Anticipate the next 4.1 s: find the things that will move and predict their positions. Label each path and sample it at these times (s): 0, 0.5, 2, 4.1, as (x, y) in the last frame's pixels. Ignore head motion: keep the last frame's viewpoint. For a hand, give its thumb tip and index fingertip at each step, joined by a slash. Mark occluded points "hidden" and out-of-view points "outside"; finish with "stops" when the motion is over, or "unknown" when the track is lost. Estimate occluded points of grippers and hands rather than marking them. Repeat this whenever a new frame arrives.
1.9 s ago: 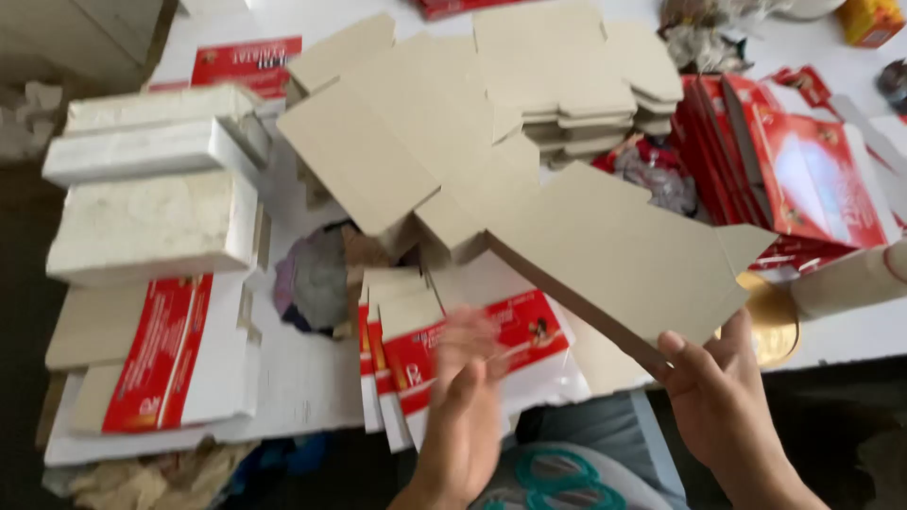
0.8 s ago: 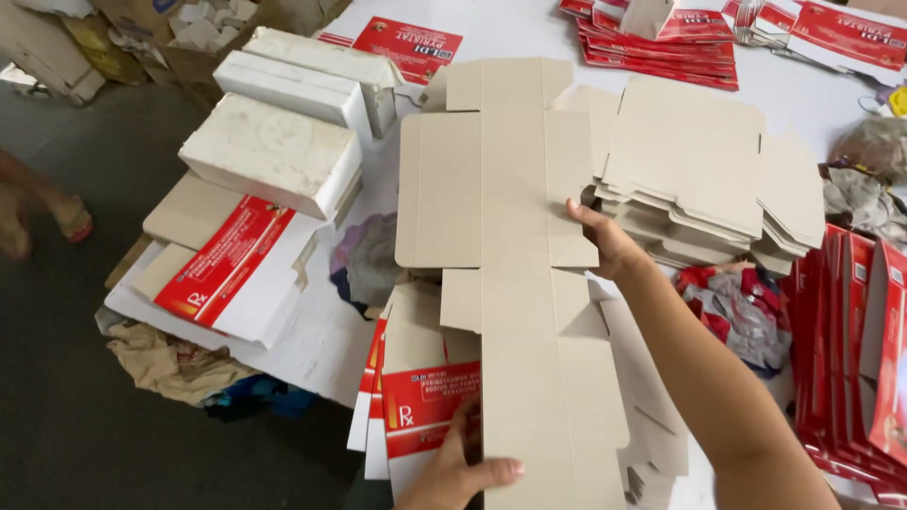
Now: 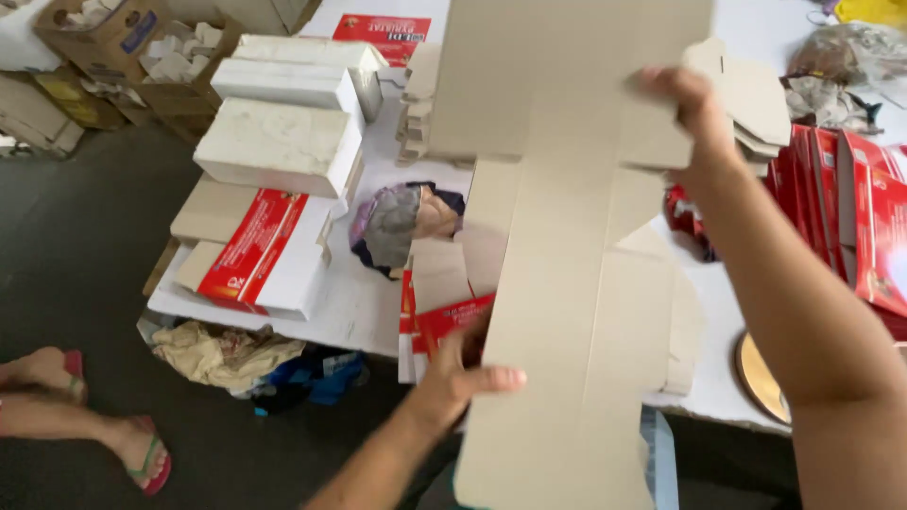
bunch of red-and-white carton blanks with beige backs: (567, 213) (479, 146) (580, 92) hidden
left hand: (511, 377)/(524, 302) (199, 206)/(286, 132) (386, 67)/(388, 69) (470, 123)/(465, 121)
right hand: (666, 84)/(648, 73) (816, 69)/(787, 65) (765, 90)/(824, 78) (796, 186)/(805, 198)

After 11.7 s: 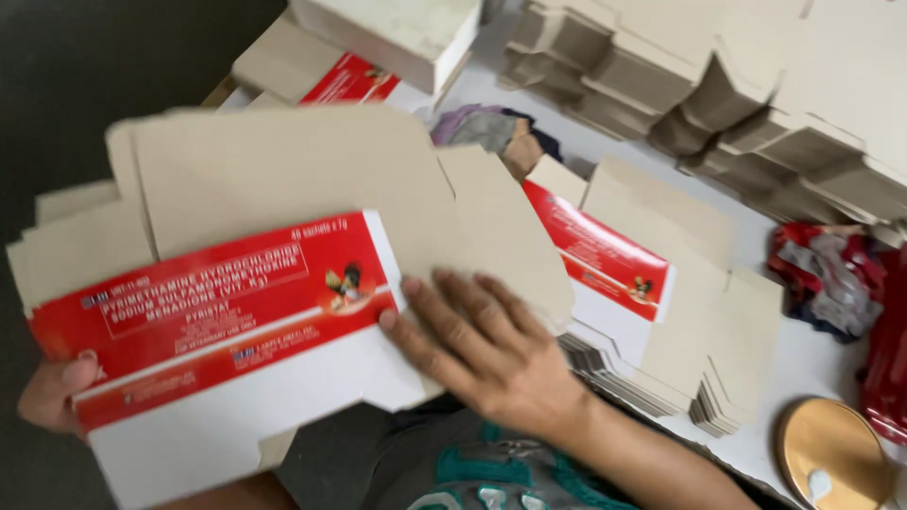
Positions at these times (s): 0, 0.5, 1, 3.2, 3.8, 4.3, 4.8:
bunch of red-and-white carton blanks with beige backs: (283, 290) outside outside hidden hidden hidden hidden
pile of folded red-and-white cartons: (645, 290) (645, 290) (645, 290) (645, 290) (645, 290) (598, 303) (621, 322)
right hand: (433, 341)/(394, 305) (461, 311)/(435, 289) (462, 319)/(439, 299) unknown

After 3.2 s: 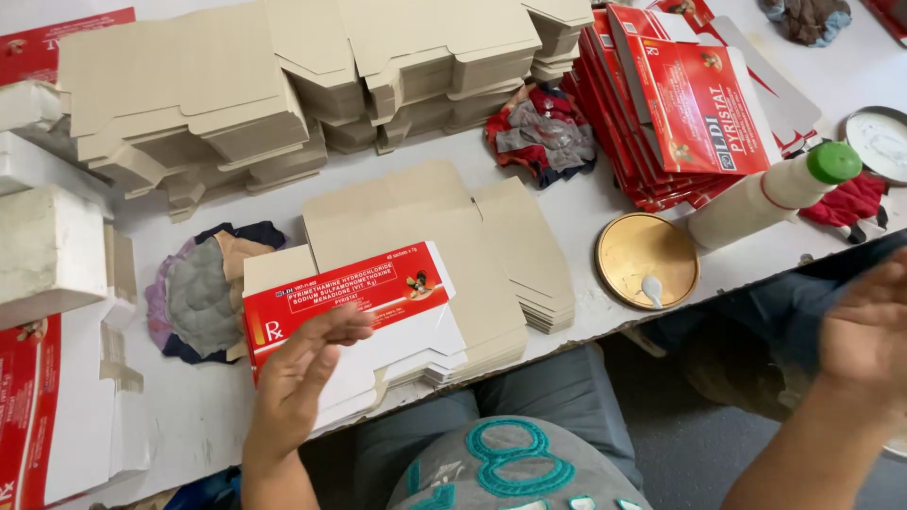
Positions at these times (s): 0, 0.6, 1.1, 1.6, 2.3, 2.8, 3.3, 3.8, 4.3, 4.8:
bunch of red-and-white carton blanks with beige backs: (326, 50) (326, 50) (326, 50) (326, 50) (395, 39) (370, 33) outside outside outside (290, 252)
pile of folded red-and-white cartons: (390, 290) (390, 290) (386, 301) (422, 293) stops
left hand: (338, 349)/(354, 312) (282, 374)/(288, 333) (275, 351)/(237, 310) (249, 158)/(216, 110) (100, 85)/(101, 103) (69, 88)/(92, 111) outside outside outside unknown

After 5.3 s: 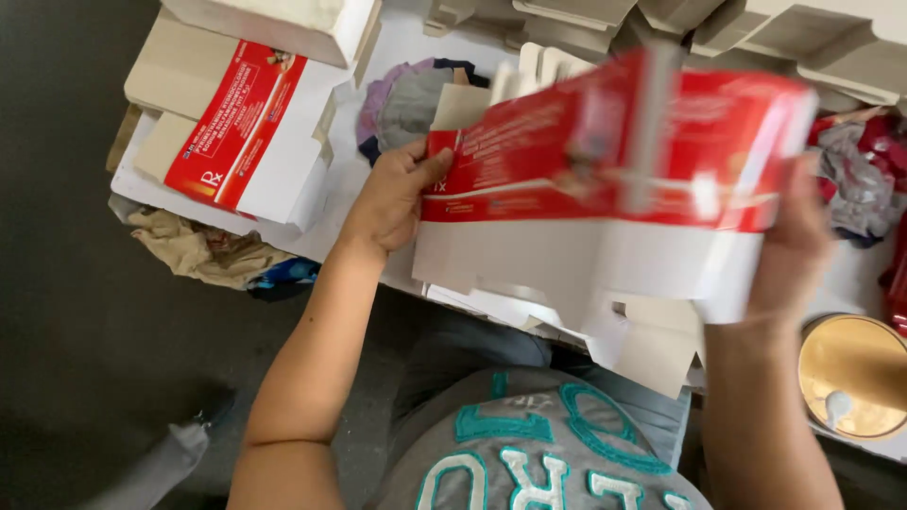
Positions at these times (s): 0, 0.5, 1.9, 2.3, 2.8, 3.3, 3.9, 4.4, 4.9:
bunch of red-and-white carton blanks with beige backs: (595, 205) (646, 227) (650, 205) (802, 231) (881, 249) (750, 179) (682, 174) (602, 189) (577, 197)
left hand: (449, 147)/(471, 139) (517, 181)/(503, 113) (519, 153)/(515, 93) (491, 168)/(452, 55) (443, 174)/(411, 55) (448, 150)/(400, 59) (458, 149)/(431, 86) (476, 153)/(466, 91) (439, 148)/(447, 99)
right hand: (789, 198)/(763, 182) (817, 203)/(771, 179) (830, 227)/(805, 181) (810, 205)/(780, 178) outside/(857, 151) (796, 190)/(762, 161) (871, 167)/(812, 129) (764, 175)/(726, 163) (768, 141)/(703, 131)

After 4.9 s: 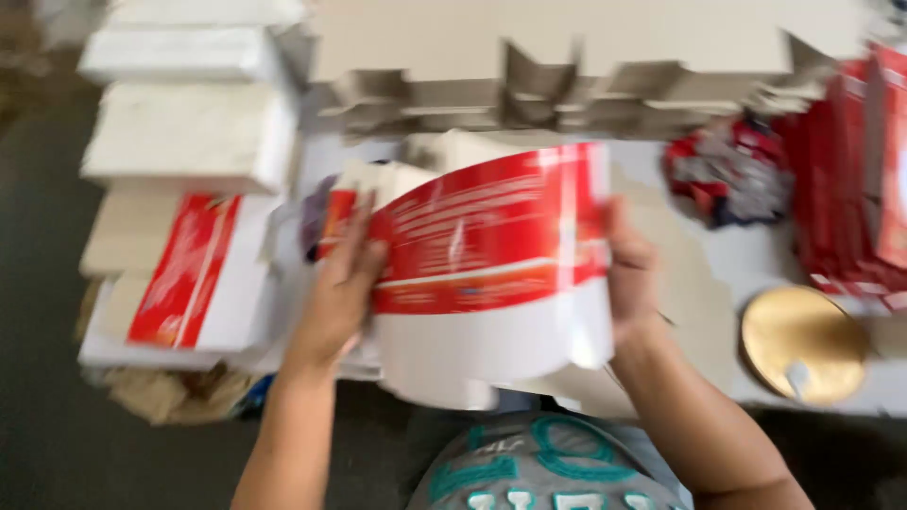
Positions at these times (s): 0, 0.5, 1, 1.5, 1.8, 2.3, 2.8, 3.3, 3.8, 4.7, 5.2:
bunch of red-and-white carton blanks with beige backs: (489, 276) (528, 268) (650, 245) (548, 273) (524, 272) (547, 270) (583, 253) (506, 273) (564, 296) (492, 285) (598, 257)
left hand: (383, 250)/(388, 207) (354, 212)/(368, 199) (395, 274)/(363, 212) (421, 257)/(385, 193) (414, 249)/(393, 192) (380, 243)/(365, 182) (402, 246)/(351, 180) (413, 246)/(411, 204) (412, 255)/(417, 220) (384, 254)/(422, 234) (399, 251)/(373, 204)
right hand: (642, 200)/(591, 200) (737, 190)/(664, 186) (770, 183)/(721, 182) (662, 201)/(586, 199) (652, 207)/(603, 189) (664, 206)/(611, 194) (760, 151)/(677, 136) (647, 229)/(588, 222) (759, 204)/(689, 203) (615, 215)/(557, 203) (812, 124)/(730, 124)

